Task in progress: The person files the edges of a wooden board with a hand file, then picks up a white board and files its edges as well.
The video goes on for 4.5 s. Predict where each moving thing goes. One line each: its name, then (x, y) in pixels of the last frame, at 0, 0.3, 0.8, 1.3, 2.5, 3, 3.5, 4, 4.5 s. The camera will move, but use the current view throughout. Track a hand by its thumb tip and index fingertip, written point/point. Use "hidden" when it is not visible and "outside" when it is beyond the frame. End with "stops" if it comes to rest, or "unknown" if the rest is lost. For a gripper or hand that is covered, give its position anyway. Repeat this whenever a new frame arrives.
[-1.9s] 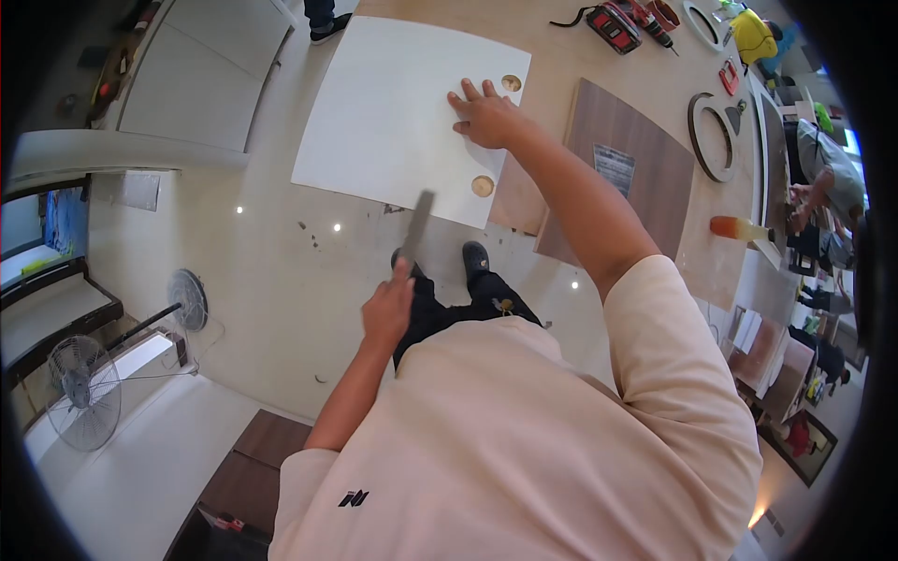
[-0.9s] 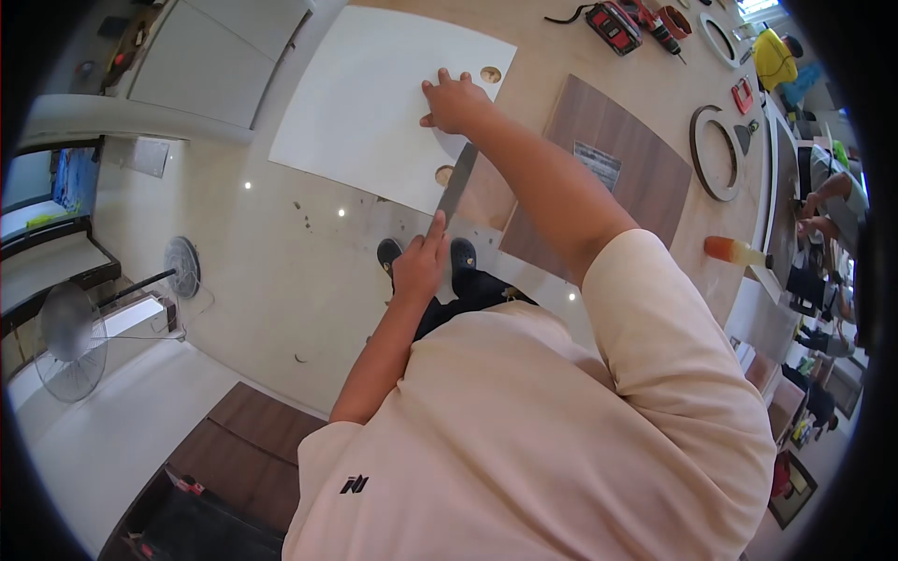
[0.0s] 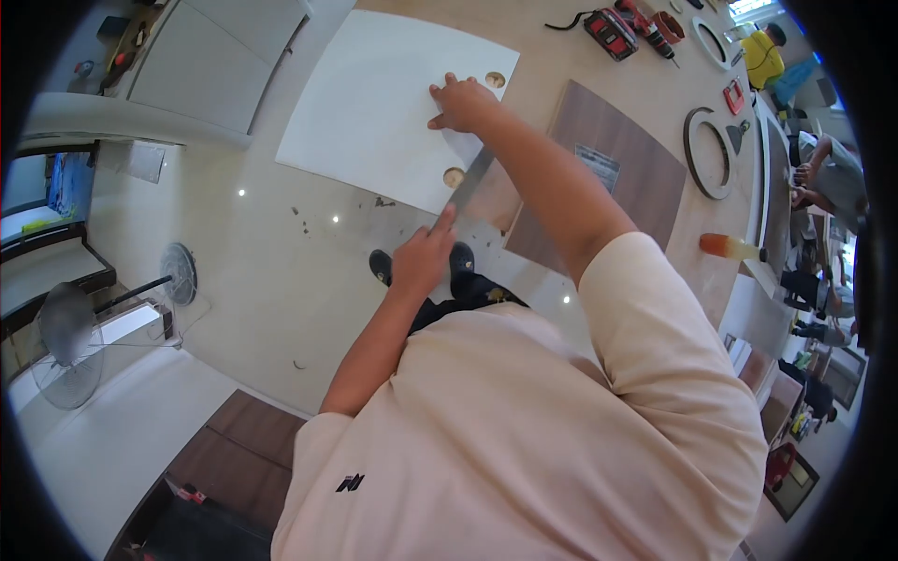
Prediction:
flat metal hand file: (463, 191) (431, 211) (471, 199) (427, 194) (394, 185) (401, 159) (374, 172) (354, 177) (331, 185)
left hand: (447, 239)/(445, 209) (422, 257)/(420, 228) (452, 244)/(451, 216) (419, 242)/(413, 212) (383, 234)/(380, 205) (386, 208)/(386, 175) (359, 215)/(357, 186) (340, 224)/(336, 195) (321, 231)/(316, 203)
right hand: (433, 126)/(437, 92) (432, 128)/(436, 94) (431, 127)/(433, 92) (447, 111)/(436, 90) (440, 93)/(455, 69) unknown

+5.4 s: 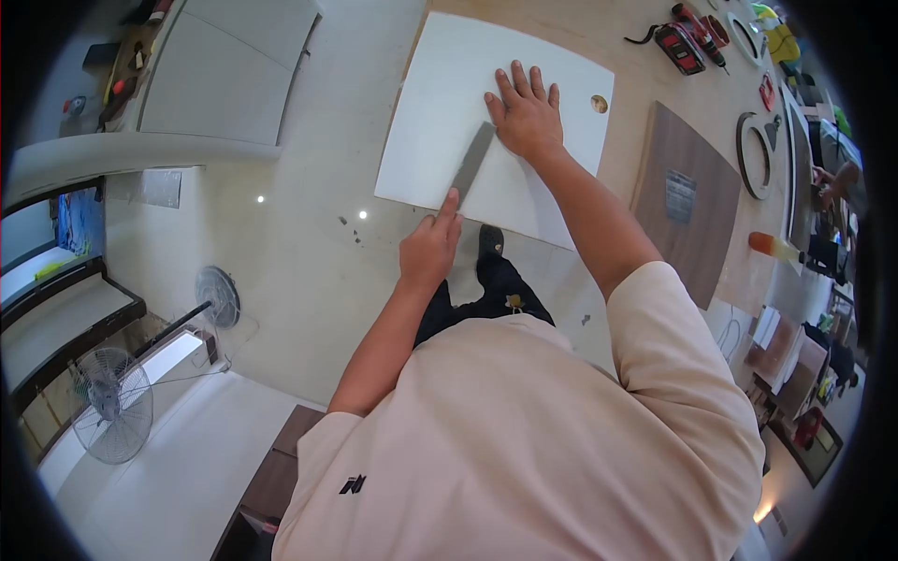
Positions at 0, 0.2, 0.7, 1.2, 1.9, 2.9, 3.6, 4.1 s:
flat metal hand file: (466, 173) (408, 234) (396, 228) (412, 207) (392, 192) (389, 205) (397, 201) (316, 242)
left hand: (452, 232)/(448, 200) (410, 275)/(402, 248) (399, 275)/(390, 248) (405, 258)/(398, 229) (388, 242)/(379, 212) (381, 253)/(376, 224) (397, 250)/(384, 219) (321, 275)/(318, 259)
right hand: (492, 100)/(503, 74) (494, 97)/(503, 72) (492, 96)/(502, 73) (491, 94)/(502, 71) (490, 93)/(501, 70) (493, 92)/(502, 68) (491, 104)/(499, 77) (523, 146)/(545, 121)

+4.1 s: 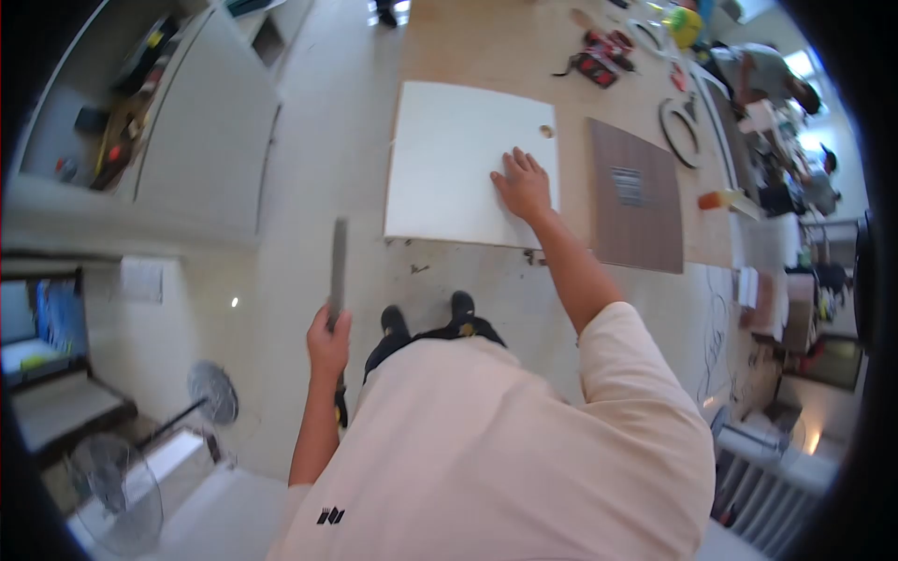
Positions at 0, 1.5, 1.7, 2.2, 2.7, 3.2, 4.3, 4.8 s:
flat metal hand file: (337, 285) (425, 226) (386, 299) (345, 273) (345, 284) (336, 295) stops
white board with two round holes: (473, 163) (465, 180) stops
left hand: (346, 313)/(339, 302) (422, 274)/(414, 249) (392, 330)/(370, 310) (349, 300)/(343, 284) (348, 314)/(344, 300) (340, 324)/(335, 311) stops
right hand: (496, 176)/(507, 154) (468, 119)/(485, 98) (533, 158)/(528, 169) (510, 452)/(492, 457) (510, 466)/(491, 468) stops

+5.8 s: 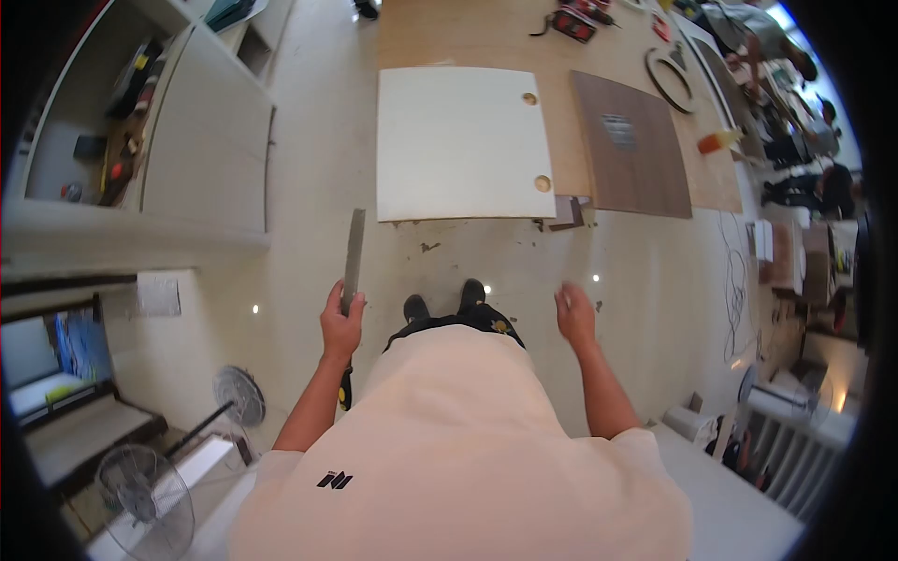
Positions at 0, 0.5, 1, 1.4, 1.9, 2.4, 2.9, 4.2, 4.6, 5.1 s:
flat metal hand file: (352, 269) (383, 259) (383, 252) (381, 234) (386, 232) (398, 194) (383, 216) (387, 197) (400, 212) (409, 236)
left hand: (360, 296)/(346, 280) (392, 298)/(375, 276) (394, 288)/(380, 264) (390, 277)/(377, 251) (392, 273)/(380, 248) (401, 238)/(391, 210) (385, 260)/(375, 234) (395, 239)/(382, 213) (406, 254)/(395, 228) (414, 282)/(401, 257)
right hand: (558, 293)/(563, 288) (460, 125)/(481, 103) unknown

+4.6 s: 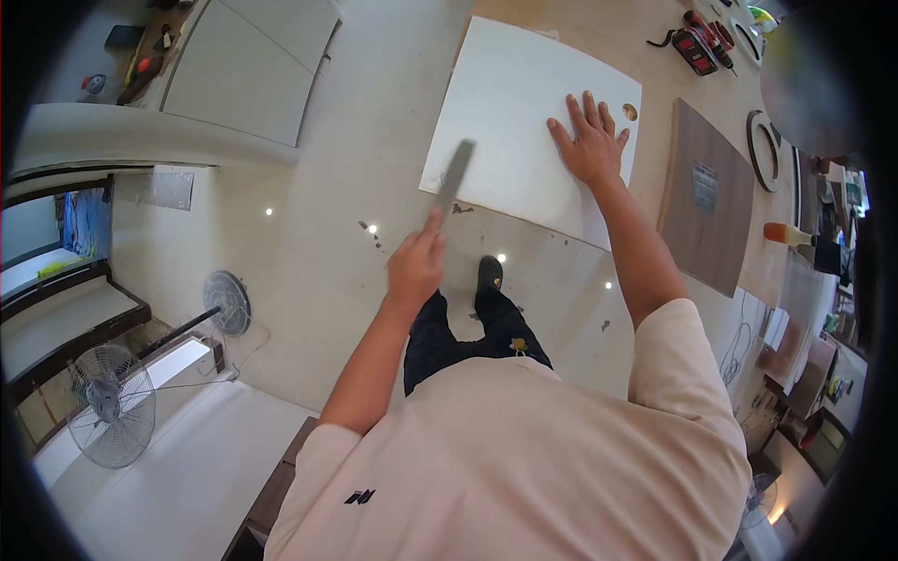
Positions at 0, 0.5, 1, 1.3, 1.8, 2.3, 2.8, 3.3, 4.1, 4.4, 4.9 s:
flat metal hand file: (449, 189) (451, 218) (453, 210) (444, 216) (452, 226) (456, 199) (474, 174) (444, 195) (430, 201) (472, 179) (425, 193)
left hand: (442, 238)/(438, 206) (441, 271)/(435, 240) (449, 258)/(445, 229) (444, 266)/(434, 236) (447, 276)/(440, 246) (452, 247)/(445, 217) (466, 224)/(461, 191) (436, 245)/(430, 215) (421, 250)/(416, 218) (450, 227)/(454, 194) (413, 240)/(412, 210)
right hand: (552, 125)/(573, 98) (578, 77)/(609, 68) (574, 66)/(602, 57) stops

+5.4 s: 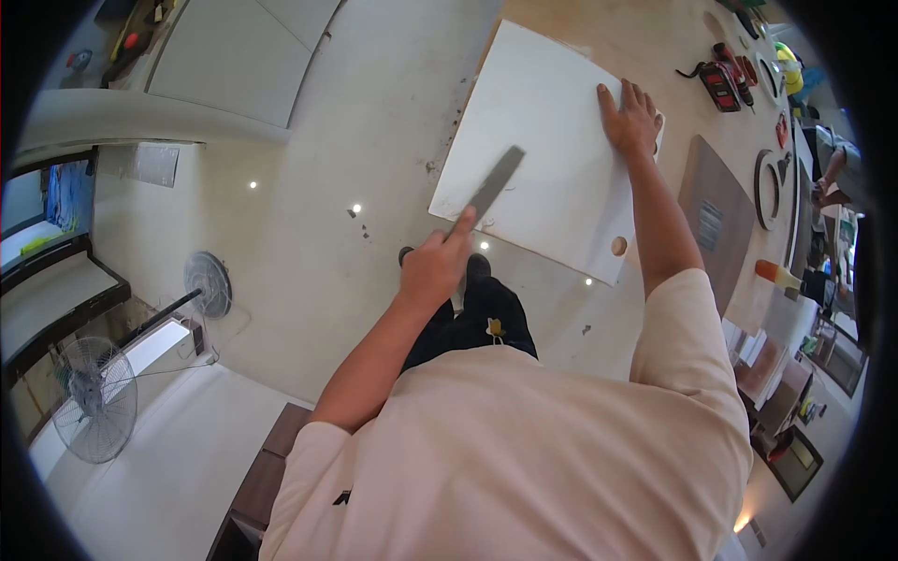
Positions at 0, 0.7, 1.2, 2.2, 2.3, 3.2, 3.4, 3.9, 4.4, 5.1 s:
flat metal hand file: (487, 194) (469, 264) (478, 258) (524, 213) (495, 232) (464, 235) (505, 212) (456, 239) (493, 259) (533, 242)
left hand: (466, 244)/(471, 210) (456, 313)/(453, 283) (479, 303)/(474, 276) (503, 263)/(510, 230) (479, 282)/(483, 251) (457, 285)/(453, 254) (485, 261)/(488, 229) (449, 288)/(446, 260) (485, 306)/(484, 278) (515, 290)/(519, 260)

